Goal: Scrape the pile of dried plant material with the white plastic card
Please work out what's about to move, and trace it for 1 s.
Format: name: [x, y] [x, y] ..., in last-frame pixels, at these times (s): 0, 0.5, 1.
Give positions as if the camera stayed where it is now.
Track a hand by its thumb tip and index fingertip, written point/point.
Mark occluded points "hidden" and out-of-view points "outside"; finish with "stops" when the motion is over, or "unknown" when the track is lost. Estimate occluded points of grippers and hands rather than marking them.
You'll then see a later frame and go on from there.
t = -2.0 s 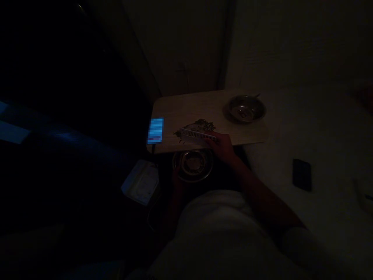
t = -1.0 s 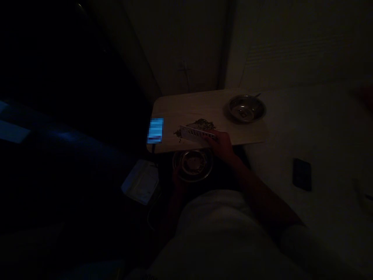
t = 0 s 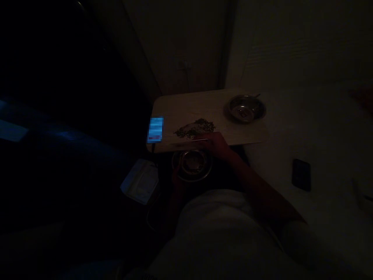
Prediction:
white slotted plastic card: [194, 142] [194, 153] [205, 136]
right hand: [198, 142]/[192, 141] [202, 150]/[196, 151] [210, 138]/[206, 134]

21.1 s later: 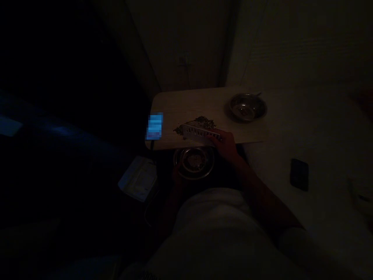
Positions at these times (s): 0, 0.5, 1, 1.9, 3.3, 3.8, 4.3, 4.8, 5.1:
white slotted plastic card: [203, 135] [199, 136] [197, 138] [191, 141] [205, 144] [199, 141] [208, 130] [227, 128] [226, 129]
right hand: [208, 136]/[206, 133] [205, 137]/[202, 133] [202, 138]/[199, 135] [199, 142]/[195, 138] [214, 145]/[210, 141] [206, 142]/[203, 138] [215, 129]/[213, 127] [235, 128]/[234, 125] [233, 129]/[231, 127]

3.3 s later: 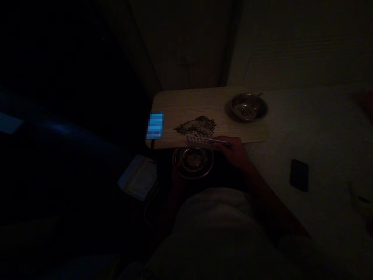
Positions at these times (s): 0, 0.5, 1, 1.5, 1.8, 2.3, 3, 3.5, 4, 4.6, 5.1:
white slotted plastic card: [206, 143] [200, 141] [209, 129] [228, 128] [227, 129] [240, 129] [233, 132] [240, 125] [236, 128] [238, 132] [240, 132]
right hand: [215, 144]/[211, 141] [207, 141]/[204, 138] [216, 129]/[214, 126] [236, 128]/[235, 125] [234, 129]/[232, 127] [246, 127]/[246, 123] [240, 130]/[239, 129] [246, 124]/[246, 121] [242, 128]/[242, 124] [245, 132]/[243, 130] [247, 133]/[245, 130]

